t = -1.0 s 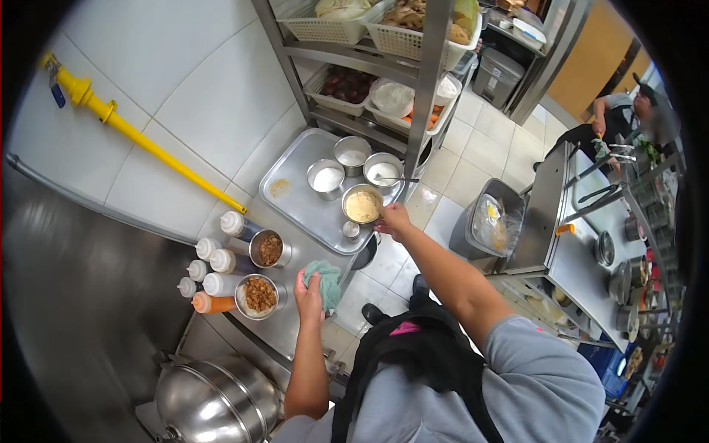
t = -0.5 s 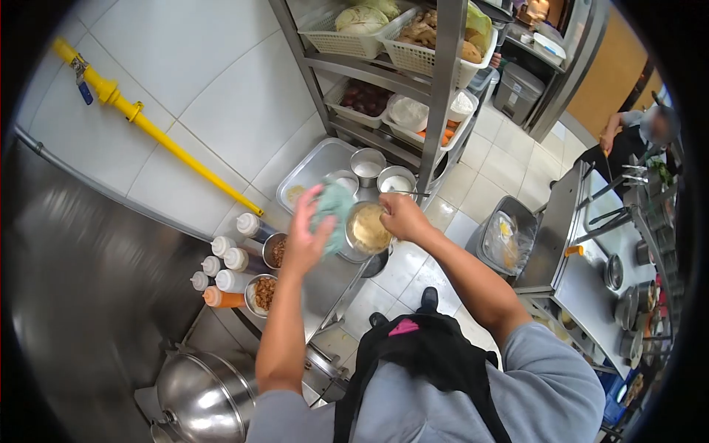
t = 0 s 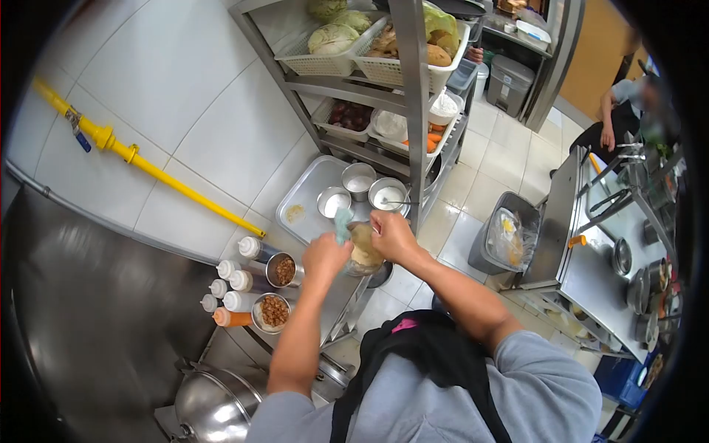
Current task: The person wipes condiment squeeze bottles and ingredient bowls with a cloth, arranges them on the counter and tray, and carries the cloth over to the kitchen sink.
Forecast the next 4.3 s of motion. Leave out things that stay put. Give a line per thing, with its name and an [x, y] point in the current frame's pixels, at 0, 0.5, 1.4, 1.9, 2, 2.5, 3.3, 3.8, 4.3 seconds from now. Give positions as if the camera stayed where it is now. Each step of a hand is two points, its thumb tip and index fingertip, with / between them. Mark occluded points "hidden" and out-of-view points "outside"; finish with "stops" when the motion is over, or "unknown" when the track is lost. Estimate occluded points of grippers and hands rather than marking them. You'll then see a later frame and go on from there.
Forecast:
steel cup of yellow powder: [363, 248] [362, 249] [376, 258] [378, 253] [382, 249] [374, 241] [360, 252] [352, 266] [313, 266]
green cloth: [342, 227] [348, 225] [356, 239] [357, 239] [356, 249] [358, 260] [330, 262] [327, 280] [345, 297]
left hand: [347, 243]/[337, 240] [348, 242]/[343, 240] [361, 246]/[356, 245] [364, 245]/[356, 244] [364, 248]/[358, 249] [364, 249]/[367, 251] [339, 266]/[332, 267] [315, 255]/[318, 247] [322, 279]/[331, 270]
right hand: [377, 229]/[382, 228] [374, 228]/[374, 226] [380, 236]/[381, 233] [382, 235]/[383, 230] [385, 229]/[387, 225] [380, 222]/[381, 219] [381, 234]/[384, 231] [370, 258]/[372, 248] [325, 259]/[330, 256]

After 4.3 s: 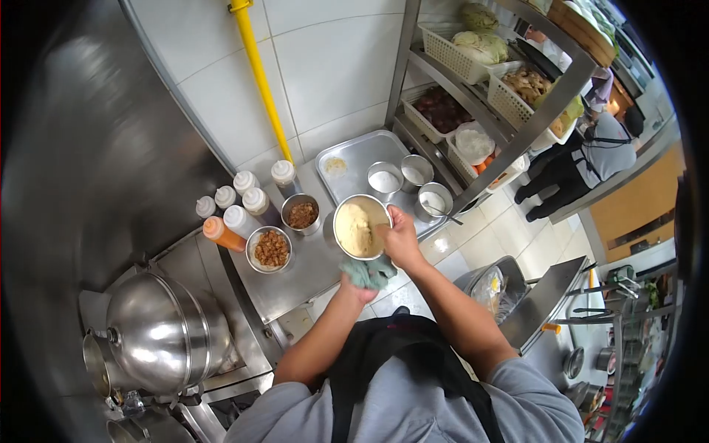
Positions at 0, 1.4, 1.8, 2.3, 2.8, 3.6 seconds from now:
green cloth: [369, 271] hidden outside outside outside outside
left hand: [355, 244]/[369, 240] [515, 387]/[510, 391] outside outside outside outside
right hand: [377, 226]/[384, 226] [524, 423]/[521, 425] outside outside outside outside

